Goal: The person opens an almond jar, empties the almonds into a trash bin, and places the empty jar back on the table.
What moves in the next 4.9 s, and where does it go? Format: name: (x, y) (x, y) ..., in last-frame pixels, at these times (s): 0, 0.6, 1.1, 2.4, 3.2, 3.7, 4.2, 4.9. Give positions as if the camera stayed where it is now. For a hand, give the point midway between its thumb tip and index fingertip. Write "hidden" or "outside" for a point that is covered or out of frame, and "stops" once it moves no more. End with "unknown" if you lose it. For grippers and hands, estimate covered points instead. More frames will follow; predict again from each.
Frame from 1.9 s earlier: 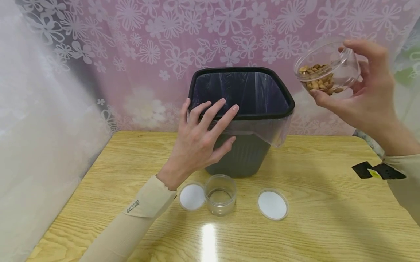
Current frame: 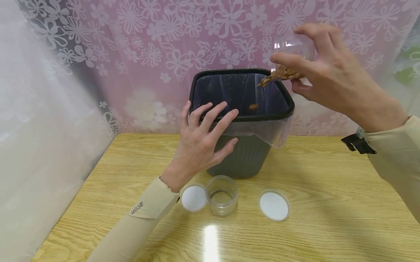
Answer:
wide clear plastic almond jar: (293, 57) (289, 60) (284, 61) (280, 61) (278, 63) (275, 62) stops
right hand: (290, 73) (285, 73) (282, 74) (279, 74) (281, 80) (280, 79) (275, 77) (277, 78)

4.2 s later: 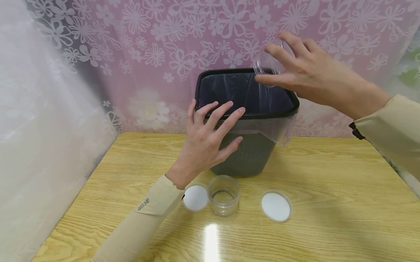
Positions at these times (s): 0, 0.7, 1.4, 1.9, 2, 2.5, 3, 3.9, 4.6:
wide clear plastic almond jar: (274, 63) (277, 62) (291, 63) (305, 65) (307, 67) (321, 76) (335, 93) (335, 127) (324, 149)
left hand: (246, 124) (246, 125) (227, 131) (214, 148) (213, 150) (213, 160) (211, 167) (215, 181) (214, 186)
right hand: (279, 77) (280, 78) (289, 77) (305, 75) (308, 75) (326, 83) (342, 100) (343, 132) (330, 151)

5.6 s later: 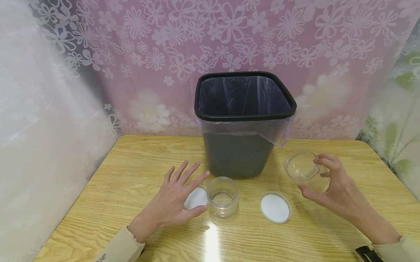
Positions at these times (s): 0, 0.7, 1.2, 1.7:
wide clear plastic almond jar: (306, 170) (299, 181) (297, 184) (296, 184)
left hand: (213, 190) (203, 185) (192, 179) (183, 175)
right hand: (314, 174) (307, 181) (304, 184) (301, 183)

